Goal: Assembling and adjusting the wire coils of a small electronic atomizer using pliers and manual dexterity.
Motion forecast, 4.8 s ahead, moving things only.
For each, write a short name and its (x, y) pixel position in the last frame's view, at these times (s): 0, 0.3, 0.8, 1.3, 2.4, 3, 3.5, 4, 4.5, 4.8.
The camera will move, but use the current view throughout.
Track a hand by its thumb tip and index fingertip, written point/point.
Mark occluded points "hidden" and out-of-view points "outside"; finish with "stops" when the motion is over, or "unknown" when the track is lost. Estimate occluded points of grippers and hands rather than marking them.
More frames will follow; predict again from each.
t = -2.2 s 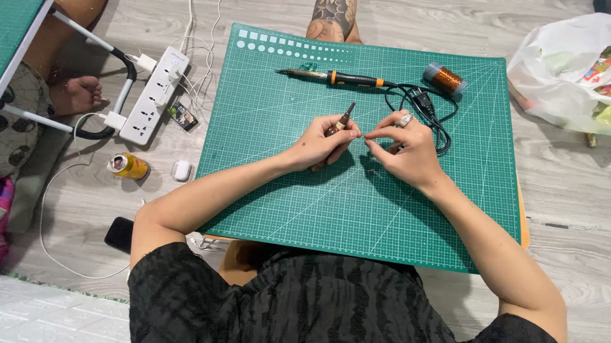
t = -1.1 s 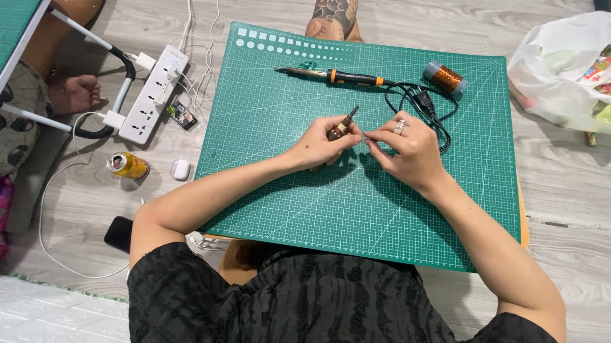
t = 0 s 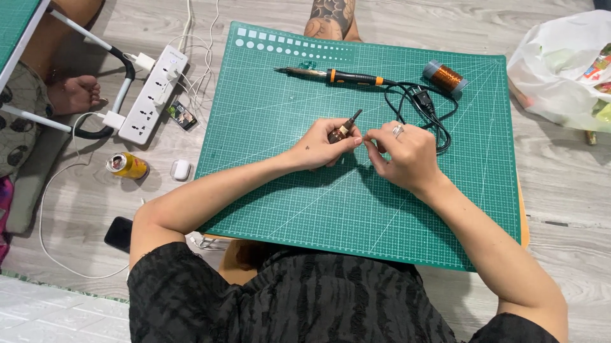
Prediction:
left hand: (355, 140)/(355, 141) (358, 141)/(357, 141) (362, 142)/(358, 143) (344, 144)/(368, 118) (354, 143)/(361, 126) (356, 134)/(361, 129) (355, 138)/(358, 131) stops
right hand: (369, 134)/(369, 136) (369, 144)/(365, 145) (370, 148)/(368, 147) (371, 134)/(372, 134) (371, 131)/(367, 135) (370, 135)/(370, 134) (372, 132)/(370, 136) (370, 142)/(369, 141) stops

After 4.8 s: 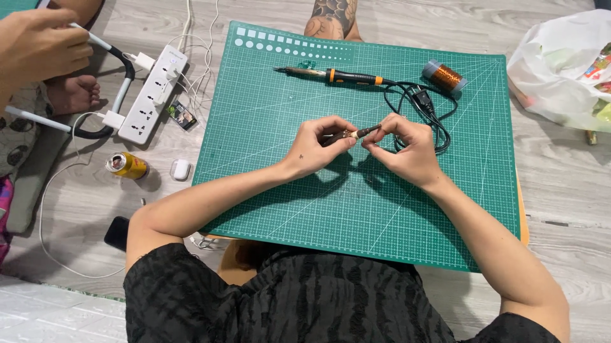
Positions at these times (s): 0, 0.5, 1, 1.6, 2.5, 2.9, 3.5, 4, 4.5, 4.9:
small brown-handled tool with brass collar: (350, 135) (350, 134) (352, 144) (348, 148) (346, 135) (346, 136) (349, 155) (344, 137) stops
left hand: (352, 141)/(354, 132) (352, 138)/(356, 130) (352, 146)/(346, 129) (356, 150)/(346, 134) (345, 132)/(334, 115) (345, 135)/(335, 119) (350, 160)/(349, 139) (343, 139)/(337, 121) (345, 131)/(337, 113) (344, 132)/(339, 116)
right hand: (368, 143)/(377, 140) (367, 143)/(378, 143) (365, 143)/(365, 141) (361, 146)/(361, 152) (368, 143)/(356, 148) (360, 149)/(355, 152) (365, 142)/(358, 143) (361, 145)/(351, 145) (370, 139)/(356, 144) (364, 142)/(358, 150)

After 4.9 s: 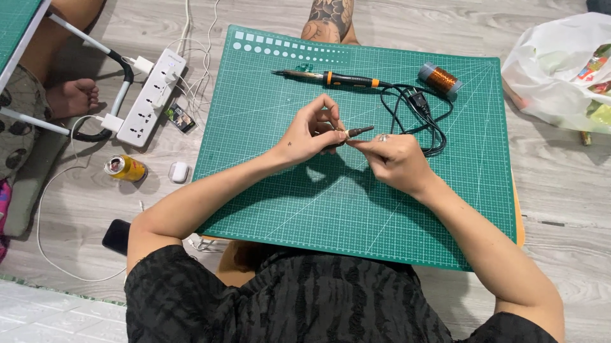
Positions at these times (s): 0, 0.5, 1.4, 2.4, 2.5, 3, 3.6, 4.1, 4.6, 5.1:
small brown-handled tool with brass collar: (346, 135) (344, 139) (338, 146) (345, 129) (345, 130) (347, 128) (352, 158) (345, 129) (346, 139) (352, 152)
left hand: (342, 134)/(337, 118) (343, 135)/(336, 124) (341, 148)/(344, 133) (342, 128)/(347, 124) (343, 128)/(347, 124) (343, 125)/(349, 128) (351, 151)/(358, 154) (347, 130)/(351, 122) (345, 137)/(352, 133) (349, 152)/(355, 149)
right hand: (362, 143)/(356, 152) (364, 148)/(354, 153) (356, 153)/(345, 151) (366, 146)/(345, 135) (368, 144)/(346, 137) (370, 139)/(354, 138) (361, 153)/(359, 141) stops

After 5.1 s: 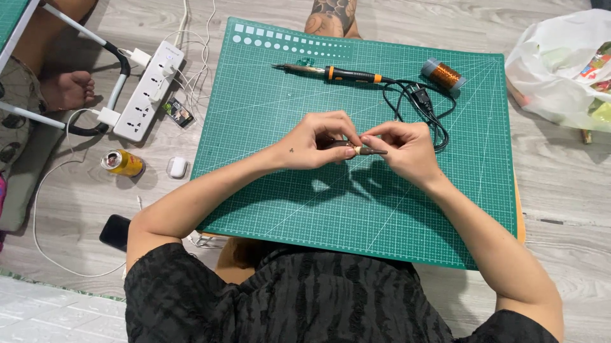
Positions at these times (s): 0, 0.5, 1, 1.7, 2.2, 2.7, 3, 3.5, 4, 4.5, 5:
small brown-handled tool with brass collar: (354, 150) (352, 153) (346, 144) (349, 128) (352, 153) (352, 163) (347, 153) (346, 132) (345, 132) (345, 131) (343, 124)
left hand: (352, 149)/(358, 146) (356, 168)/(354, 141) (353, 153)/(355, 138) (346, 138)/(352, 127) (348, 161)/(357, 152) (348, 171)/(359, 145) (346, 164)/(354, 149) (346, 142)/(349, 125) (346, 141)/(350, 124) (345, 140)/(348, 123) (345, 134)/(348, 118)
right hand: (365, 140)/(364, 137) (366, 139)/(364, 139) (364, 144)/(357, 144) (366, 138)/(357, 140) (368, 141)/(363, 141) (367, 141)/(369, 142) (360, 142)/(364, 145) (368, 138)/(357, 140) (365, 143)/(351, 140) (366, 145)/(350, 141) (369, 140)/(354, 135)

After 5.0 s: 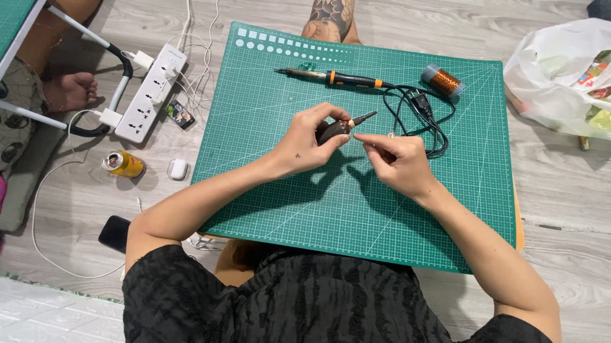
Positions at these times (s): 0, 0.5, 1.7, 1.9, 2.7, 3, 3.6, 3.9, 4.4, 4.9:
small brown-handled tool with brass collar: (346, 126) (357, 158) (349, 160) (349, 144) (351, 134) (350, 139) (344, 138) (351, 148) (354, 172) (355, 173)
left hand: (347, 136)/(350, 121) (353, 166)/(362, 154) (348, 171)/(355, 157) (348, 156)/(351, 142) (350, 141)/(356, 127) (348, 137)/(351, 135) (341, 137)/(344, 137) (347, 153)/(349, 147) (347, 183)/(358, 154) (349, 185)/(358, 166)
right hand: (371, 143)/(357, 137) (368, 143)/(368, 143) (363, 151)/(384, 157) (366, 153)/(371, 157) (378, 144)/(364, 149) (373, 148)/(362, 156) (366, 151)/(353, 155) (361, 153)/(354, 157) (371, 141)/(379, 143) (368, 148)/(390, 155)

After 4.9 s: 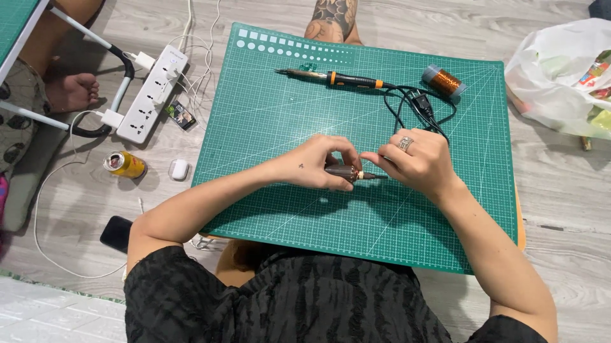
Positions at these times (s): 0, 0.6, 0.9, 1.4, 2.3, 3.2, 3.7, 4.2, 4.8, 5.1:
small brown-handled tool with brass collar: (354, 173) (347, 147) (345, 133) (340, 145) (348, 153) (348, 171) (349, 170) (346, 160) (351, 148) (352, 158)
left hand: (349, 186)/(357, 167) (347, 161)/(349, 142) (344, 146)/(347, 126) (338, 156)/(342, 141) (346, 154)/(350, 148) (339, 179)/(356, 143) (342, 179)/(353, 160) (347, 170)/(352, 156) (350, 154)/(356, 140) (354, 165)/(358, 152)
right hand: (367, 148)/(388, 156) (364, 156)/(384, 168) (369, 151)/(370, 158) (374, 150)/(370, 152) (365, 155)/(359, 159) (365, 151)/(364, 152) (367, 144)/(367, 147) (366, 153)/(363, 154) (369, 145)/(358, 148) (373, 152)/(353, 153)

